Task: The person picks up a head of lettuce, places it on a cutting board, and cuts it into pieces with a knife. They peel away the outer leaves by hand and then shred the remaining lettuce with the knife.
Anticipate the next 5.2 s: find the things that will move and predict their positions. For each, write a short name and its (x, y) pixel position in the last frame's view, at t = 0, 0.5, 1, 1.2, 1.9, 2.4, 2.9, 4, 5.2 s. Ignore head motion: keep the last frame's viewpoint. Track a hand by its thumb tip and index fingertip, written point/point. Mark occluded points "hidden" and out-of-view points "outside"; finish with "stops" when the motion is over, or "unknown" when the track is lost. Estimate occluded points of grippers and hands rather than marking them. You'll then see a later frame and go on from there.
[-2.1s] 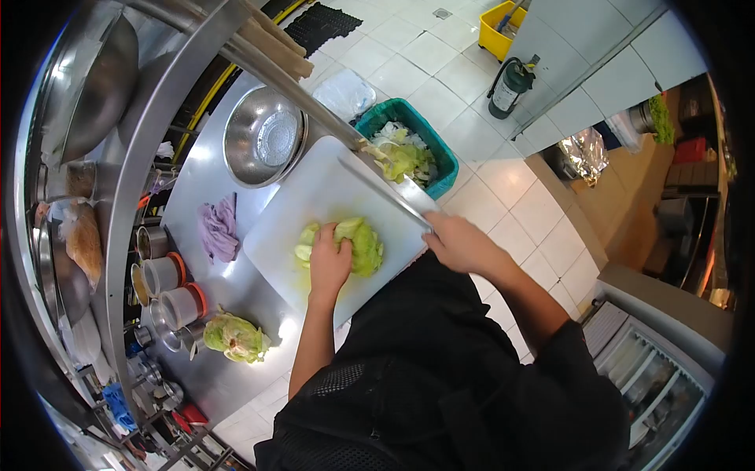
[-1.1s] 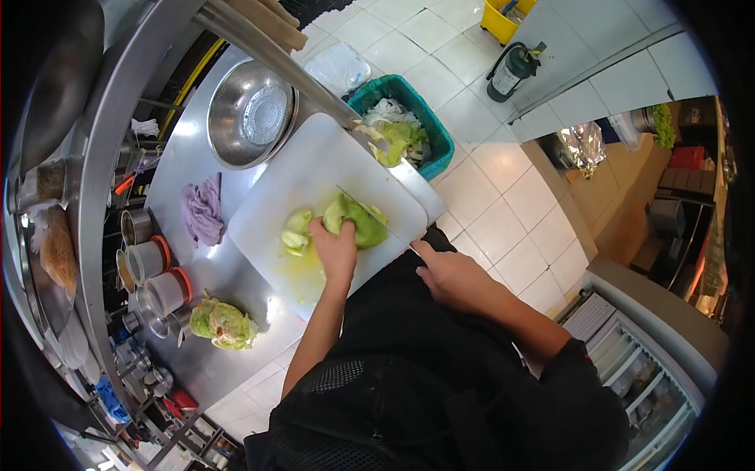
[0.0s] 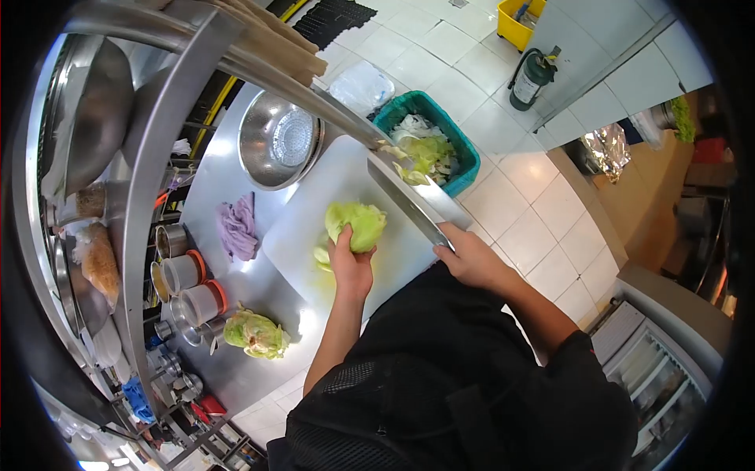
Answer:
steel cleaver knife: (409, 205) (401, 225) (410, 192) (394, 183) (359, 197) (343, 215) (343, 215) (343, 215) (346, 207)
large chunk of lettuce leaves: (355, 225) (373, 229) (340, 239) (323, 245) (288, 284) (315, 257) (324, 251) (333, 259) (336, 254)
left hand: (342, 223)/(350, 217) (369, 225)/(352, 229) (334, 237)/(327, 230) (314, 245)/(305, 240) (280, 287)/(278, 284) (320, 260)/(318, 265) (314, 257)/(309, 248) (325, 261)/(319, 249) (334, 258)/(335, 247)
right hand: (438, 246)/(438, 228) (437, 269)/(438, 255) (455, 220)/(454, 208) (440, 214)/(433, 192) (407, 231)/(394, 207) (321, 244)/(308, 235) (328, 243)/(318, 239) (337, 263)/(330, 243) (404, 222)/(394, 209)

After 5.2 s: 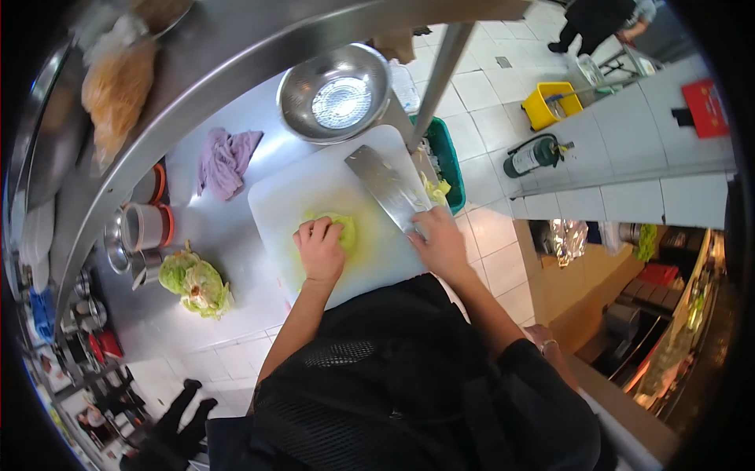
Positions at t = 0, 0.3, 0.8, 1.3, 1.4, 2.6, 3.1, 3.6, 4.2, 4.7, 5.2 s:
steel cleaver knife: (387, 192) (398, 201) (448, 196) (460, 183) (451, 187) (454, 205) (373, 241) (357, 231) (342, 215) (363, 217) (352, 207)
left hand: (332, 235)/(340, 225) (346, 229)/(341, 223) (343, 227)/(341, 223) (341, 226)/(340, 223) unknown
right hand: (421, 228)/(420, 213) (417, 247)/(419, 222) (468, 233)/(466, 222) (471, 213)/(467, 203) (464, 215)/(460, 207) (458, 245)/(458, 216) (408, 278)/(398, 253) (389, 266)/(384, 248) (383, 251)/(379, 236) (400, 258)/(395, 240) (391, 251)/(389, 234)

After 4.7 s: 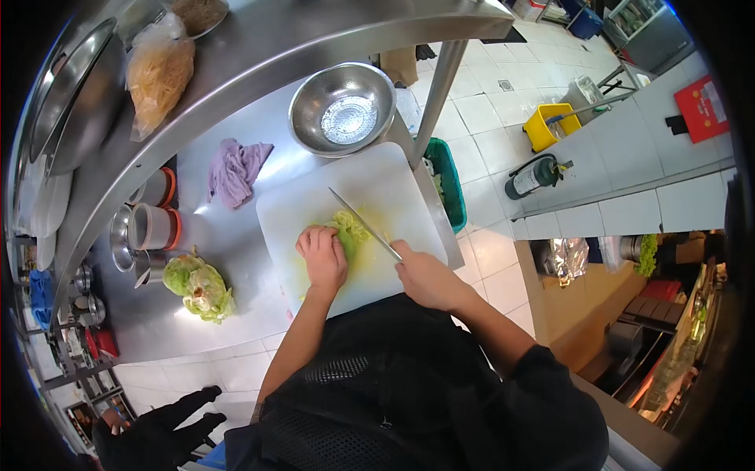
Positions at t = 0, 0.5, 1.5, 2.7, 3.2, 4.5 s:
steel cleaver knife: (366, 225) (355, 216) (390, 204) (352, 232) (386, 211) (383, 191)
right hand: (400, 265)/(396, 249) (392, 258)/(390, 243) (383, 246)/(377, 236) (389, 270)/(389, 254) (413, 254)/(413, 235) (409, 187)/(403, 181)

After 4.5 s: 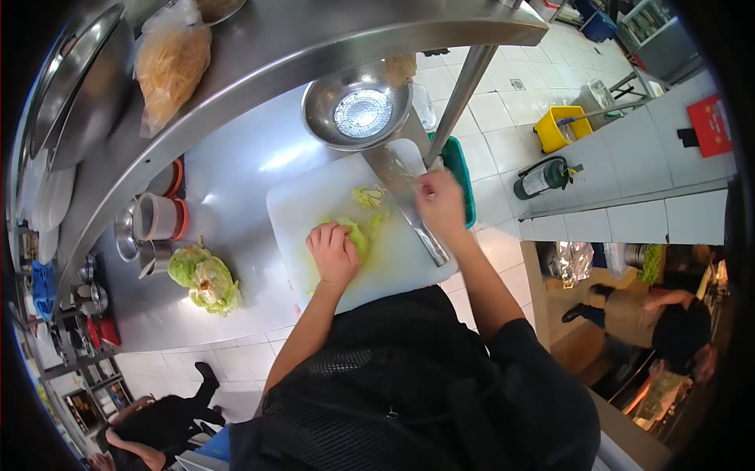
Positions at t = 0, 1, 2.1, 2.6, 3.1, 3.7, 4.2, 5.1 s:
steel cleaver knife: (402, 195) (402, 195) (392, 229) (413, 191) (399, 179) stops
right hand: (423, 186)/(418, 179) (380, 200)/(378, 194) (415, 270)/(415, 247) (430, 240)/(431, 216) (396, 211)/(389, 208) (405, 197)/(400, 192) (385, 189)/(381, 183) (365, 191)/(370, 180)

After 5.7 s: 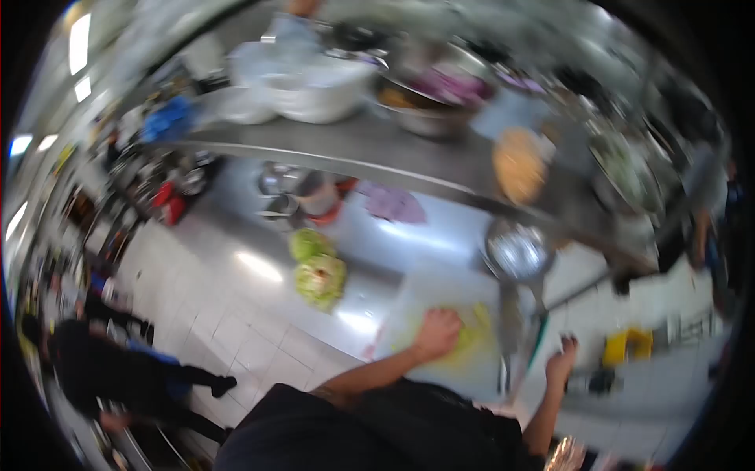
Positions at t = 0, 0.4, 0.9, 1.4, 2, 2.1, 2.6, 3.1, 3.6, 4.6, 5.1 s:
steel cleaver knife: (510, 327) (515, 322) (478, 345) (478, 336) (462, 317) (465, 316) (459, 314) (476, 323) (461, 313) (472, 330) (467, 320)
right hand: (560, 350)/(562, 333) (501, 365)/(513, 350) (478, 392)/(483, 378) (481, 381)/(483, 376) (466, 359)/(466, 353) (468, 355)/(470, 350) (462, 354)/(464, 348) (477, 370)/(481, 361) (465, 355)/(466, 348) (477, 385)/(480, 372) (476, 366)/(478, 354)

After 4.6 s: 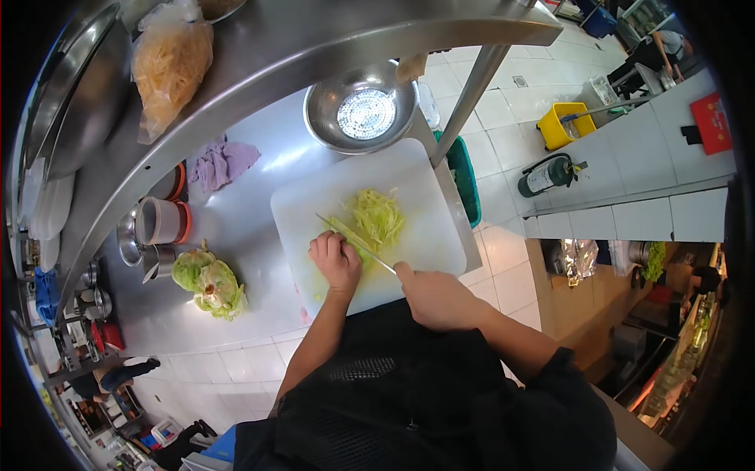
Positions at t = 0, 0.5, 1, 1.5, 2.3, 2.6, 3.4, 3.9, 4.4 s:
steel cleaver knife: (356, 244) (345, 234) (343, 226) (358, 254) (342, 239) (349, 232) (348, 257) (353, 237) (340, 244)
large chunk of lettuce leaves: (349, 250) (349, 252) (352, 252) (350, 258) stops
left hand: (342, 241)/(343, 234) (341, 241)/(343, 236) (340, 242)/(341, 236) (346, 248)/(343, 240) (346, 246)/(342, 240) (340, 254)/(339, 246) stops
right hand: (413, 290)/(407, 274) (398, 270)/(391, 254) (381, 258)/(377, 244) (420, 295)/(414, 280) (394, 274)/(388, 263) (395, 269)/(397, 257) (406, 293)/(400, 282) (394, 272)/(397, 258) (385, 271)/(384, 259)

